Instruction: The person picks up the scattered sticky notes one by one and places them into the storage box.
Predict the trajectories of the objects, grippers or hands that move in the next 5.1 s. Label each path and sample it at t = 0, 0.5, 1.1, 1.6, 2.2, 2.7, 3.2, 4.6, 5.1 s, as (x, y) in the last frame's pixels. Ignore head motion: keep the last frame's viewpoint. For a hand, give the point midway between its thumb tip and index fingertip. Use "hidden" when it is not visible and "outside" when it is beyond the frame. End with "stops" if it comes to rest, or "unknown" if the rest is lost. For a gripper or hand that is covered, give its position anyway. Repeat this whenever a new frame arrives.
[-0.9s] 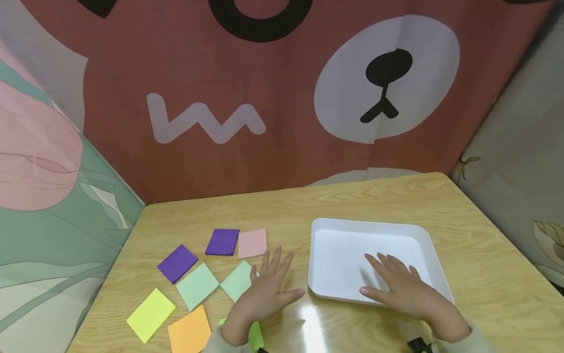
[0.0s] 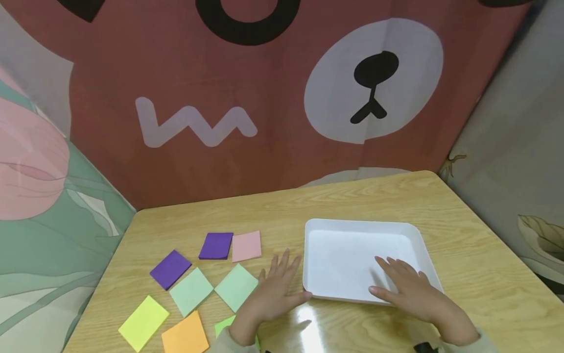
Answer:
right hand: (376, 273) (390, 272) (403, 270) (416, 269) (423, 266) (418, 264) (417, 269) (415, 275) (413, 275)

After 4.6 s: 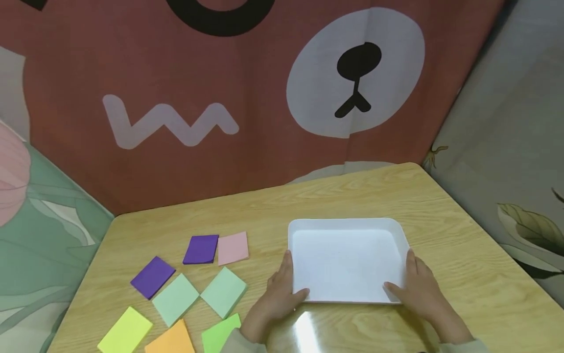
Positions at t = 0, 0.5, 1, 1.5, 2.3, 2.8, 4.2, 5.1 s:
white plastic tray: (349, 260) (347, 261) (345, 263) (342, 263) (340, 266) (339, 266) (335, 268) (330, 271)
right hand: (402, 268) (400, 268) (398, 268) (396, 269) (393, 270) (393, 271) (388, 272) (385, 272)

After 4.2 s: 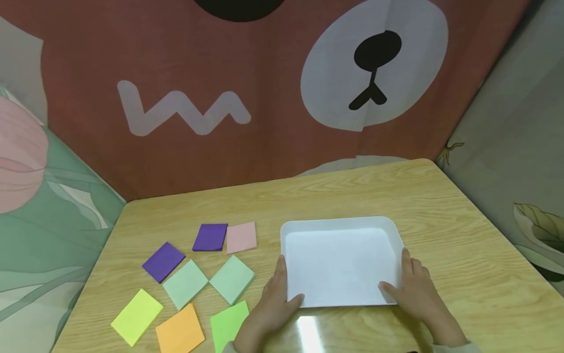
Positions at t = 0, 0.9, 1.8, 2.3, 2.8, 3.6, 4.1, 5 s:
right hand: (397, 268) (393, 268) (392, 267) (403, 263) (404, 262) (403, 260) stops

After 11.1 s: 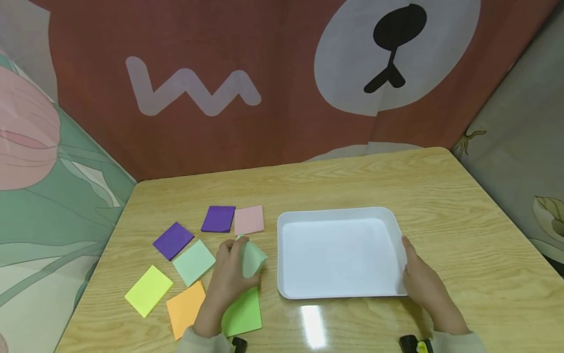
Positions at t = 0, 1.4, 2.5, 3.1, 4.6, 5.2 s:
mint green sticky note pad: (246, 258) (266, 259) (285, 263) (290, 263) (299, 264) (301, 263)
left hand: (255, 257) (275, 260) (294, 266) (298, 267) (308, 269) (310, 268)

